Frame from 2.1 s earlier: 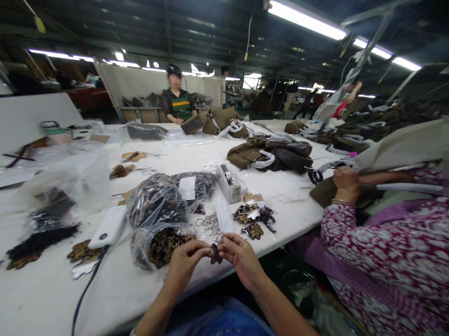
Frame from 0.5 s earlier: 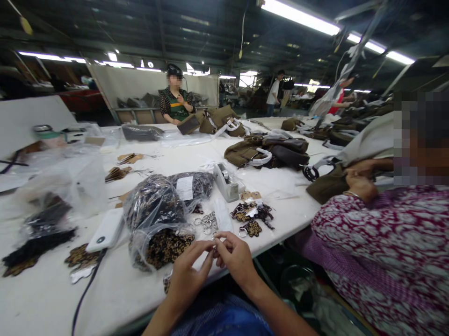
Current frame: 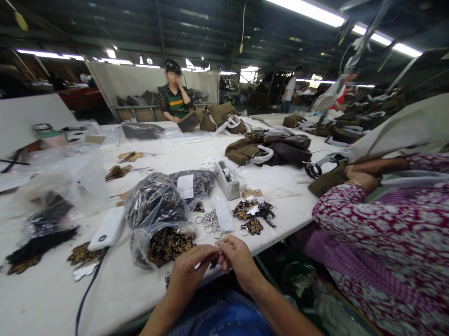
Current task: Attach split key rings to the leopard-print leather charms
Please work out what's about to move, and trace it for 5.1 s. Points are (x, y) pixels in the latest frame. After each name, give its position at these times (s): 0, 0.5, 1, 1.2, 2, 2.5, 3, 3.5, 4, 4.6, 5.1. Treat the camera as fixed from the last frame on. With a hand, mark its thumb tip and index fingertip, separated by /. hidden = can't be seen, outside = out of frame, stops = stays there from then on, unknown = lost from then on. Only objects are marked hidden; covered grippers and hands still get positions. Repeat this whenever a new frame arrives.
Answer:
leopard-print leather charm: (214, 261) (214, 259) hidden hidden hidden (213, 242) (215, 247) (223, 237) (243, 229) (256, 228) (256, 228)
silver split key ring: (218, 248) (217, 244) (220, 235) (225, 236) (228, 231) (222, 228) (219, 235) (228, 225) hidden hidden hidden
small dark leather loop: hidden hidden hidden hidden (197, 204) (216, 226) (216, 234) (228, 228) (237, 203) hidden hidden
left hand: (212, 255)/(219, 253) (212, 248)/(211, 243) (216, 238)/(216, 235) (206, 217)/(210, 216) (202, 202)/(203, 202) (215, 231)/(218, 230) (217, 241)/(214, 235) (215, 235)/(214, 223) (194, 215)/(202, 212) (194, 248)/(201, 241) (184, 248)/(196, 238)
right hand: (218, 240)/(219, 247) (221, 240)/(220, 242) (222, 236)/(220, 238) (229, 229)/(226, 234) (233, 225)/(232, 227) (225, 220)/(224, 222) (224, 234)/(222, 235) (233, 223)/(228, 218) (241, 206)/(236, 201) (219, 238)/(215, 238) (223, 239)/(216, 232)

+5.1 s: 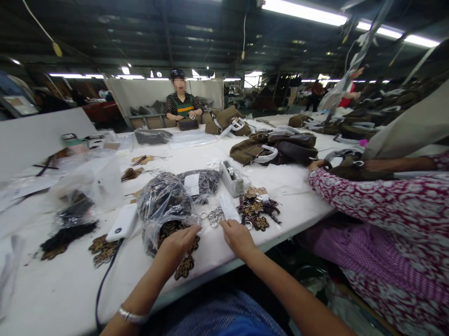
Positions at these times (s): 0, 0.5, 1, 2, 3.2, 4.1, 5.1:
leopard-print leather charm: hidden (189, 227) (205, 243) (209, 265) (212, 270) (210, 273) hidden
silver split key ring: hidden hidden (213, 255) (214, 258) (215, 258) (213, 265) (217, 263)
left hand: (190, 239)/(201, 230) (186, 227)/(185, 221) (198, 245)/(197, 237) (205, 261)/(210, 257) (208, 264)/(212, 264) (206, 263)/(210, 266) (211, 267)/(215, 269)
right hand: (227, 232)/(221, 227) (232, 227)/(226, 229) (213, 247)/(210, 247) (219, 258)/(212, 254) (217, 257)/(214, 251) (214, 261)/(213, 271) (220, 254)/(215, 258)

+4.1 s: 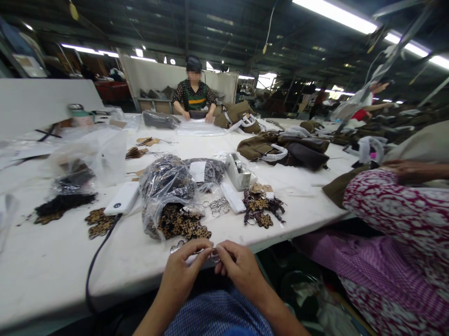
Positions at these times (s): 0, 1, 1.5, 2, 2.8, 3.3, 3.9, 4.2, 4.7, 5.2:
leopard-print leather charm: (211, 259) hidden hidden (239, 233) (232, 243) (226, 219) (223, 246) (226, 242) (210, 258) (217, 255)
silver split key ring: (215, 252) (219, 251) (221, 248) (224, 242) (241, 241) (223, 233) (208, 253) (215, 248) (224, 236) (222, 240)
small dark leather loop: hidden hidden hidden hidden (211, 189) (207, 197) (216, 229) (203, 218) (219, 239) (219, 240)
left hand: (209, 249)/(211, 253) (213, 254)/(216, 257) (215, 247)/(213, 249) (225, 234)/(221, 234) (212, 190)/(213, 191) (213, 203)/(209, 197) (217, 232)/(218, 224) (202, 223)/(204, 217) (215, 247)/(219, 242) (216, 244)/(215, 240)
right hand: (217, 248)/(214, 259) (224, 241)/(216, 246) (226, 243)/(220, 243) (229, 241)/(223, 234) (246, 236)/(234, 230) (229, 227)/(222, 224) (211, 244)/(203, 243) (219, 242)/(218, 224) (228, 230)/(222, 230) (224, 237)/(220, 237)

